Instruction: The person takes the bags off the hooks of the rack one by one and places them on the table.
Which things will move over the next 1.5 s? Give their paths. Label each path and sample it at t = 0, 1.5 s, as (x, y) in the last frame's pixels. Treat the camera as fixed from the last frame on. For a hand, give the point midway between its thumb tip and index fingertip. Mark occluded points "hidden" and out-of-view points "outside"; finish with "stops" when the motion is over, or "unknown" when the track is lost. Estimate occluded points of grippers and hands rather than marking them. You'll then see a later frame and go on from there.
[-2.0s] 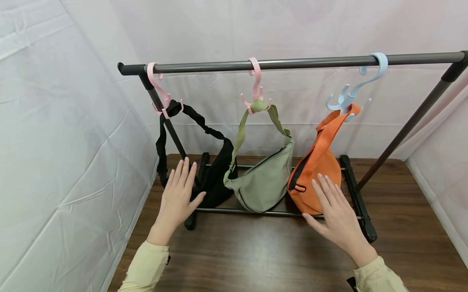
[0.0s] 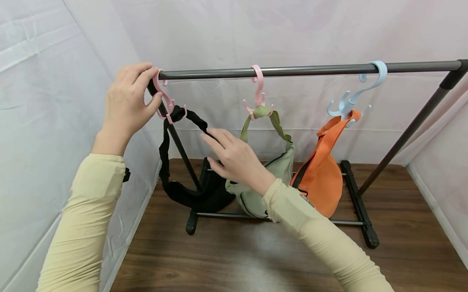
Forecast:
right hand: (203, 145) (192, 113)

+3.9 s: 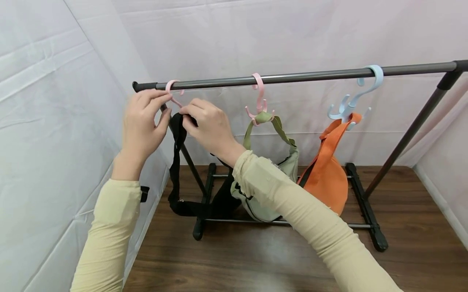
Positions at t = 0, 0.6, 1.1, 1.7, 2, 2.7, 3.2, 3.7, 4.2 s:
black crossbody bag: (212, 206) (215, 208) (215, 209) (215, 211) (214, 208) (204, 214) (196, 218) (193, 222) (192, 226)
left hand: (168, 102) (181, 160) (183, 200) (187, 213) (183, 210) (165, 217) (155, 221) (150, 227) (149, 229)
right hand: (181, 116) (187, 119) (189, 118) (191, 117) (196, 115) (199, 114) (201, 119) (202, 132) (208, 145)

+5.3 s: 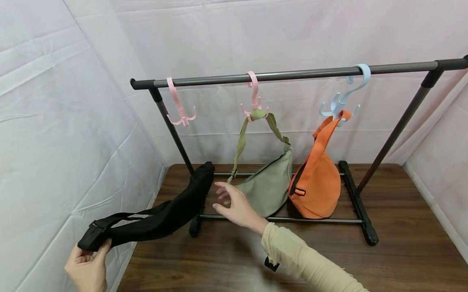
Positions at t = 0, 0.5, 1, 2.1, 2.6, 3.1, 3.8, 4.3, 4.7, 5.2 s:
black crossbody bag: (167, 221) (167, 219) (174, 218) (179, 258) (182, 266) (186, 253) (193, 243) stops
left hand: (107, 229) (102, 228) (108, 227) (123, 235) (130, 235) (145, 218) (156, 211) (158, 211) (158, 213) (156, 215)
right hand: (211, 191) (214, 184) (211, 181) (221, 232) (223, 241) (225, 236) (228, 227) stops

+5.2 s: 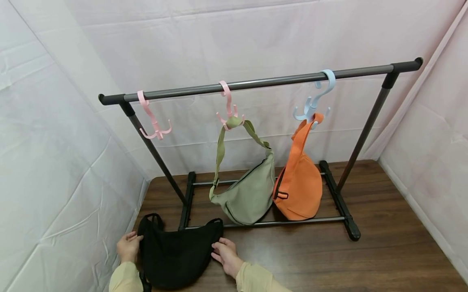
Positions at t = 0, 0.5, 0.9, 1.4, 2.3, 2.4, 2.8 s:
left hand: (139, 231) (141, 232) (138, 212) (174, 173) (214, 104) (220, 97) (227, 90)
right hand: (213, 237) (214, 237) (221, 232) (243, 198) (246, 166) stops

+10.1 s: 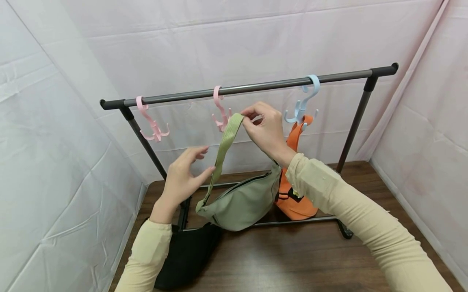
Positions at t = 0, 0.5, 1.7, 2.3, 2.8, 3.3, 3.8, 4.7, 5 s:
green crossbody bag: (242, 204) (242, 204) (239, 201) (231, 207) (228, 220) (230, 220) (223, 219) (212, 208) (215, 212)
left hand: (209, 158) (203, 193) (215, 210) (203, 217) (197, 225) (198, 227) (190, 227) (174, 222) (174, 226)
right hand: (240, 116) (239, 116) (241, 114) (237, 119) (231, 137) (230, 152) (250, 166) (261, 192) (258, 189)

